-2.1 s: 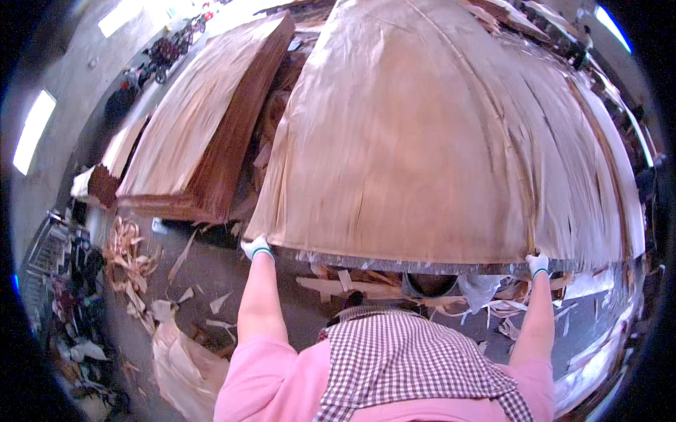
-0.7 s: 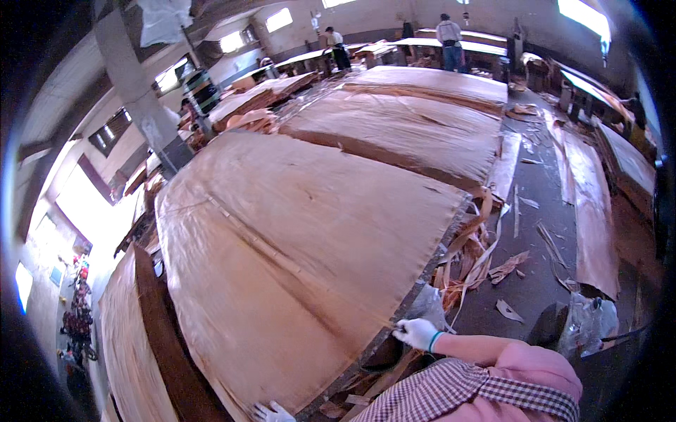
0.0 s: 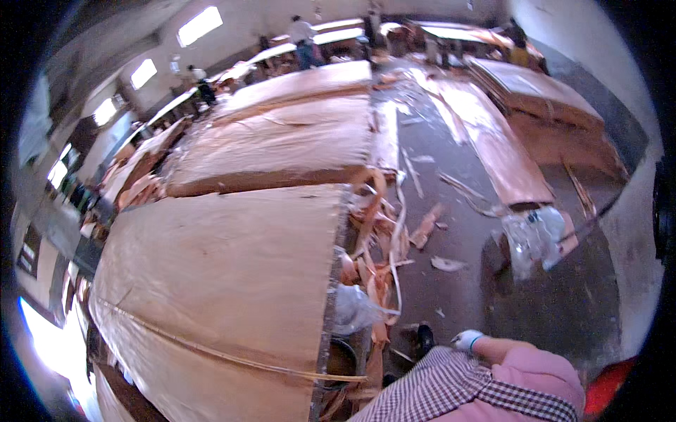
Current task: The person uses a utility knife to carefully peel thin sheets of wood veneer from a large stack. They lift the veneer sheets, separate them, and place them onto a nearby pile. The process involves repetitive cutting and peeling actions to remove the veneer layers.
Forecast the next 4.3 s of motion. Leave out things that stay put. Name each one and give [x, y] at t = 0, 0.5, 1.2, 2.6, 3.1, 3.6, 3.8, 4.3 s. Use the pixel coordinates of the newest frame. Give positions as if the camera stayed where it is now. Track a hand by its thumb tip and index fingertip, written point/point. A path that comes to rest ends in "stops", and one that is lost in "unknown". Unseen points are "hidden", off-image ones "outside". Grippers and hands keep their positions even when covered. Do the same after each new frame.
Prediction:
black utility knife: [431, 334] [495, 309] hidden hidden hidden [601, 216] [594, 213] [581, 207]
left hand: outside [378, 299]/[373, 288] [412, 206]/[411, 207] [511, 157]/[511, 161] [568, 170]/[566, 174] [623, 211]/[622, 218] [632, 219]/[630, 225] [634, 220]/[633, 225]
right hand: [455, 347]/[457, 344] [490, 307]/[491, 315] [492, 278]/[492, 289] [532, 198]/[527, 206] [550, 229]/[550, 237] [606, 215]/[605, 222] [581, 203]/[577, 207] [586, 210]/[582, 215]

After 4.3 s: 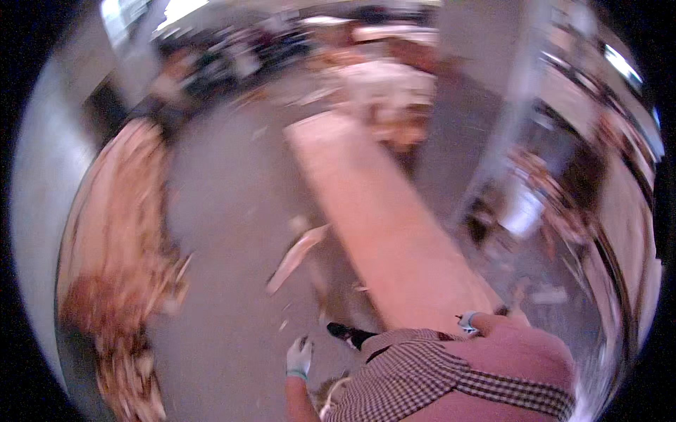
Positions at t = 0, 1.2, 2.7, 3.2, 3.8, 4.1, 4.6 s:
black utility knife: [463, 321] [60, 285] [42, 281] [59, 273] [73, 317] [83, 341] [115, 394]
long veneer sheet with a reddish knot: [111, 185] [111, 185] [65, 256] [50, 263] [56, 249] [74, 260] [68, 329]
left hand: [311, 341]/[310, 335] [159, 383]/[162, 383] [71, 294]/[66, 294] [54, 281]/[56, 280] [60, 287]/[62, 285] [64, 274]/[66, 268] [40, 267]/[40, 258]
right hand: [453, 321]/[453, 315] [46, 283]/[51, 290] [40, 282]/[43, 290] [56, 273]/[60, 273] [57, 273]/[58, 268] [82, 326]/[85, 323] [111, 390]/[113, 387]

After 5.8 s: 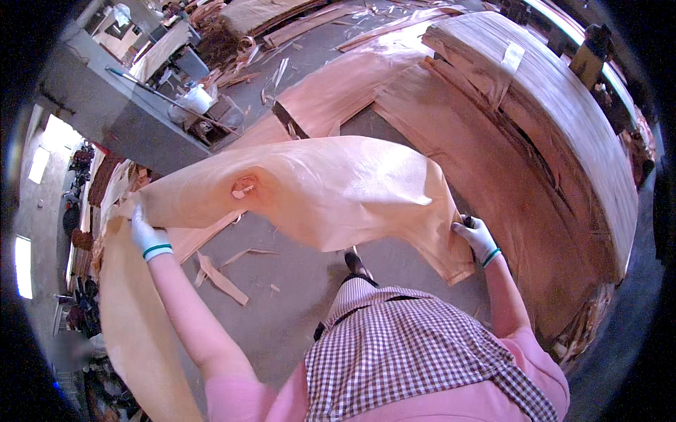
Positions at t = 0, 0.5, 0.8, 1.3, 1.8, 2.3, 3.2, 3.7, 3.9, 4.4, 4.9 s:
black utility knife: [467, 222] [459, 138] [426, 103] [316, 16] [261, 7] [239, 7] [200, 3] outside hidden hidden hidden
long veneer sheet with a reddish knot: [254, 190] [278, 65] [272, 26] [235, 1] outside outside [179, 18] [161, 14] [158, 18] [155, 24] [156, 18]
left hand: [136, 201]/[141, 193] [224, 54]/[230, 51] [239, 4]/[243, 3] outside outside outside [172, 24]/[168, 28] [143, 27]/[139, 27] [141, 32]/[138, 31] [144, 34]/[142, 32] [177, 15]/[172, 22]
right hand: [453, 225]/[450, 224] [449, 138]/[448, 138] [421, 106]/[425, 105] [304, 16]/[307, 19] [252, 7]/[251, 12] [232, 7]/[235, 11] [197, 5]/[196, 5] outside outside [166, 0]/[165, 0] [156, 19]/[155, 20]

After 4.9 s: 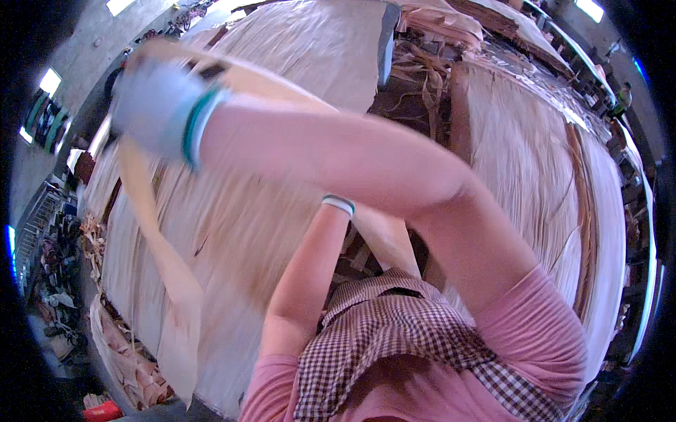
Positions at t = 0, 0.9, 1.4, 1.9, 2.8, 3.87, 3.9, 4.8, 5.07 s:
black utility knife: hidden [383, 43] [374, 71] outside [390, 12] [387, 66] [386, 72] [348, 70] [349, 57]
long veneer sheet with a reddish knot: [201, 65] [279, 39] [274, 59] [286, 30] [345, 39] [306, 110] [302, 113] [260, 200] [251, 200]
left hand: [368, 149]/[324, 132] [245, 21]/[268, 2] [274, 9]/[270, 5] [326, 26]/[319, 25] [352, 100]/[343, 92] [359, 175]/[354, 173] [356, 181]/[350, 181] [249, 313]/[250, 309] [214, 303]/[220, 301]
right hand: [161, 124]/[154, 114] [378, 48]/[376, 45] [375, 78]/[371, 80] outside [397, 13]/[393, 11] [376, 65]/[371, 68] [374, 67]/[368, 69] [340, 60]/[331, 63] [343, 46]/[334, 51]

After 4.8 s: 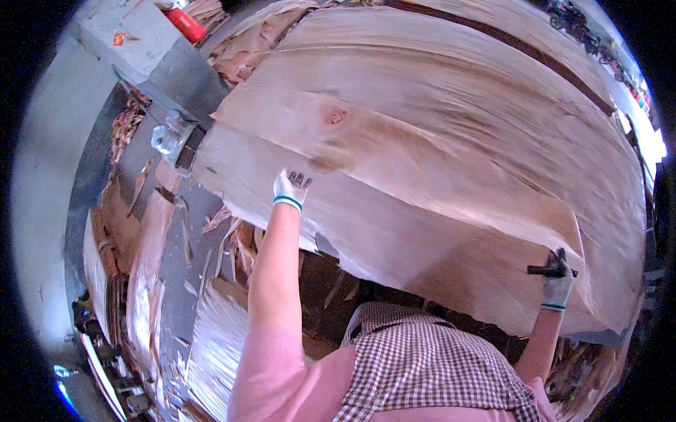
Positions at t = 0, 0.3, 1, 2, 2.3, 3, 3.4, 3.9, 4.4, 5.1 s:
black utility knife: [550, 271] [566, 271] [551, 312] [568, 342] [577, 331] [586, 320] [589, 335] [584, 335] [562, 331] [502, 319]
long veneer sheet with a reddish knot: [412, 169] [403, 161] [378, 198] [528, 282] [547, 286] [563, 284] [567, 292] [561, 292] [438, 224] [438, 224]
left hand: [285, 167]/[292, 167] [296, 132]/[300, 137] [301, 202]/[280, 200] [445, 287]/[458, 265] [493, 319]/[509, 297] [501, 307]/[503, 305] [513, 317]/[519, 312] [507, 329]/[521, 312] [509, 334]/[522, 311] [358, 257]/[352, 247]
right hand: [562, 261]/[561, 249] [578, 264]/[576, 252] [559, 300]/[558, 294] [569, 340]/[568, 338] [580, 327]/[578, 326] [584, 319]/[583, 321] [589, 332]/[586, 334] [584, 331]/[580, 332] [582, 334]/[579, 333] [495, 316]/[493, 320]

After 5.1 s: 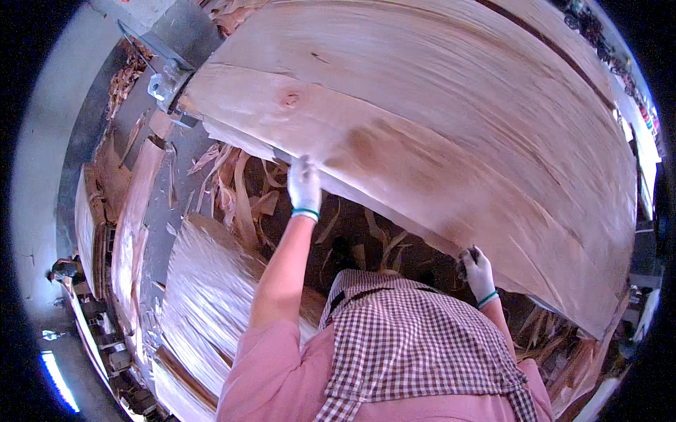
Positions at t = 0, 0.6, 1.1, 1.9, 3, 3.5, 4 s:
black utility knife: [470, 258] [360, 209] [285, 132] [285, 154] [201, 83] [244, 101] [333, 134]
long veneer sheet with a reddish knot: [407, 174] [407, 174] [407, 174] [326, 122] [370, 158] stops
left hand: [312, 166]/[308, 158] [227, 149]/[231, 147] [191, 127]/[193, 126] [199, 115]/[189, 119] [203, 96]/[198, 91] [205, 96]/[200, 89] [227, 91]/[235, 83]
right hand: [462, 253]/[461, 259] [357, 222]/[358, 209] [289, 141]/[291, 136] [287, 160]/[290, 150] [203, 85]/[210, 84] [244, 108]/[251, 108] [335, 144]/[341, 143]

